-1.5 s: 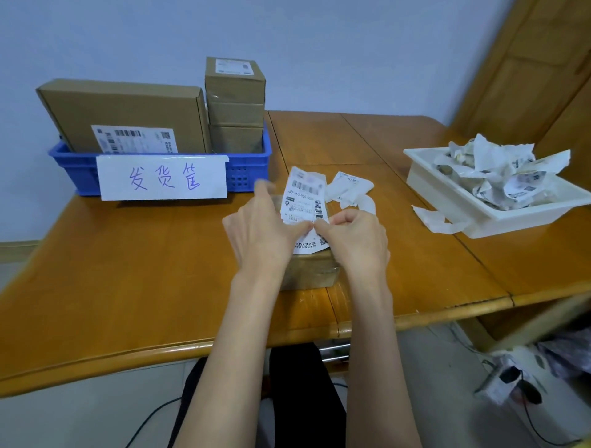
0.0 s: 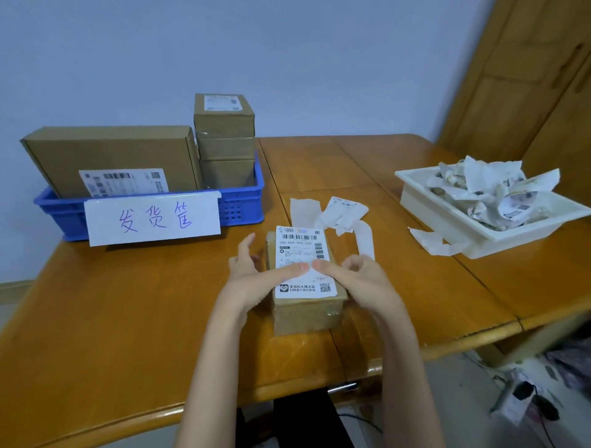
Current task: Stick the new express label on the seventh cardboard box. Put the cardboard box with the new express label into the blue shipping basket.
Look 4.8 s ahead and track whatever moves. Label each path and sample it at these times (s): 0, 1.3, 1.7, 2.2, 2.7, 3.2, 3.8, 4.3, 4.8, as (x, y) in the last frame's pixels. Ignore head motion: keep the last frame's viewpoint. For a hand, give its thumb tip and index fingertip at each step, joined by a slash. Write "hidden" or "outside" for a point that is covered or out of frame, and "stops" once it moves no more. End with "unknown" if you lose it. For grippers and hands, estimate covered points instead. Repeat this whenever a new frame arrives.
small brown cardboard box: (306, 283) (306, 283) (306, 283) (305, 279) (298, 276) (295, 169) (212, 42) (153, 103) (168, 143)
white printed express label: (304, 262) (305, 266) (305, 266) (304, 261) (297, 257) (296, 149) (210, 14) (149, 84) (165, 125)
left hand: (311, 264)/(258, 230) (294, 223)/(297, 231) (294, 222)/(267, 204) (300, 241)/(285, 220) (283, 250)/(254, 249) (289, 138)/(267, 142) outside/(181, 5) (135, 67)/(133, 81) (152, 112)/(152, 116)
right hand: (311, 260)/(339, 272) (321, 223)/(314, 236) (306, 257)/(328, 238) (316, 295)/(320, 249) (316, 261)/(314, 269) (325, 147)/(313, 162) (240, 11)/(230, 28) (163, 71)/(160, 85) (177, 111)/(187, 119)

